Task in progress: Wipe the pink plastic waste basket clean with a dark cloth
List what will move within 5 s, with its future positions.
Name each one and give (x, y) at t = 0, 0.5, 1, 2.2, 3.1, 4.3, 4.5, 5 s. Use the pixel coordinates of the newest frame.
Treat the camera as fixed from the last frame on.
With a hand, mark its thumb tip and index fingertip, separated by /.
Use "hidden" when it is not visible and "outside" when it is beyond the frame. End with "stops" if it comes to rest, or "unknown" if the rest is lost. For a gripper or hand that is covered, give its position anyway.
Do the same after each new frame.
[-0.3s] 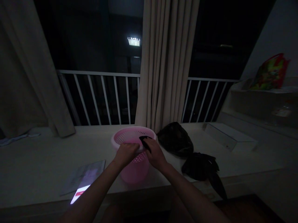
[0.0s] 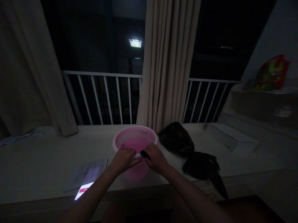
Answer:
pink plastic waste basket: (136, 152) (140, 150) (144, 153) (141, 159) stops
small dark cloth: (145, 155) (142, 156) (137, 160) (141, 169) (139, 167) (144, 166) (141, 169) (146, 165)
left hand: (141, 157)/(135, 156) (129, 134)/(122, 134) (133, 133)/(127, 133) (129, 136)/(127, 135) stops
right hand: (144, 157)/(142, 154) (139, 162)/(140, 157) (131, 162)/(137, 163) (141, 162)/(140, 164) (133, 166)/(140, 168) (137, 164)/(142, 168) (136, 166)/(141, 169) (140, 163)/(144, 167)

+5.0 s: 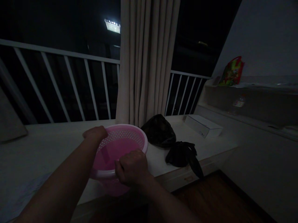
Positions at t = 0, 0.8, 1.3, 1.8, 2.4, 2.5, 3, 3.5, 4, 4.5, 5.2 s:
pink plastic waste basket: (118, 158) (116, 160) (117, 158) (115, 160) (116, 159) (115, 160) (116, 160) (112, 160) stops
small dark cloth: (121, 167) (126, 172) (130, 166) (124, 173) (131, 167) (130, 170) (136, 164) (121, 176) (121, 173) (125, 171) (124, 170)
right hand: (115, 164)/(121, 168) (119, 167)/(124, 173) (122, 163)/(127, 170) (121, 164)/(126, 170) (125, 163)/(129, 169) (127, 164)/(130, 169) (129, 162)/(133, 168) (120, 168)/(123, 174) (118, 168)/(120, 175) (118, 166)/(123, 173) (118, 165)/(120, 173)

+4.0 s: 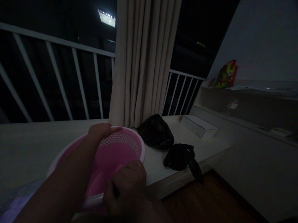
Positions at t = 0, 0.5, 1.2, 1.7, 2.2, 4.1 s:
pink plastic waste basket: (102, 169) (102, 170) (102, 170) (99, 170) (99, 170) (102, 188)
small dark cloth: (115, 190) (121, 185) (119, 186) (118, 184) (113, 193) hidden
left hand: (122, 128)/(110, 132) (120, 128)/(108, 131) (120, 127)/(108, 131) (119, 127)/(108, 131) (120, 128)/(109, 131) (123, 129)/(116, 135)
right hand: (112, 183)/(115, 192) (111, 180)/(118, 188) (111, 180)/(114, 190) (112, 177)/(115, 187) (110, 181)/(113, 189) outside/(109, 220)

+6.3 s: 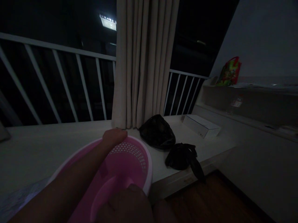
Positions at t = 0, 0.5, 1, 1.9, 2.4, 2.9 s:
pink plastic waste basket: (104, 183) (106, 183) (106, 176) stops
right hand: (91, 222)/(108, 218) (101, 216)/(117, 214) (113, 211)/(127, 207) (124, 202)/(132, 210) (125, 204)/(133, 208) (122, 204)/(129, 212)

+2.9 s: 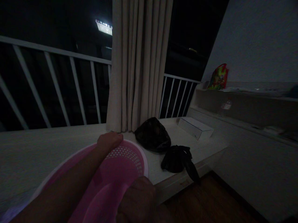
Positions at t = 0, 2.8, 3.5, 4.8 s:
right hand: (115, 212)/(123, 220) (110, 211)/(121, 219) (112, 214)/(125, 219) (127, 207)/(125, 197)

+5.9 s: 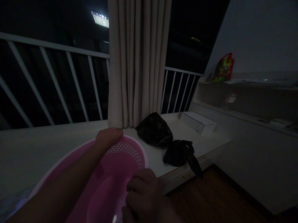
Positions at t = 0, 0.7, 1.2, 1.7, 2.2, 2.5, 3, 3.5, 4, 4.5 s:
pink plastic waste basket: (96, 182) (94, 188) (94, 185) (94, 184) (96, 184) (95, 184) (96, 184) (94, 184) (97, 187) (100, 190)
left hand: (117, 133)/(117, 136) (118, 133)/(117, 135) (117, 133)/(117, 136) (118, 134)/(118, 136) (117, 134)/(117, 136) (118, 134)/(117, 136) (119, 133)/(118, 136) (119, 134)/(119, 136) (121, 133)/(119, 136) (125, 133)/(119, 139)
right hand: (122, 205)/(128, 210) (120, 209)/(126, 215) (108, 213)/(120, 215) (116, 210)/(125, 213) (125, 205)/(132, 210) (117, 211)/(128, 214) (122, 205)/(130, 211) (126, 203)/(133, 210) (122, 212)/(129, 213) (126, 211)/(134, 213)

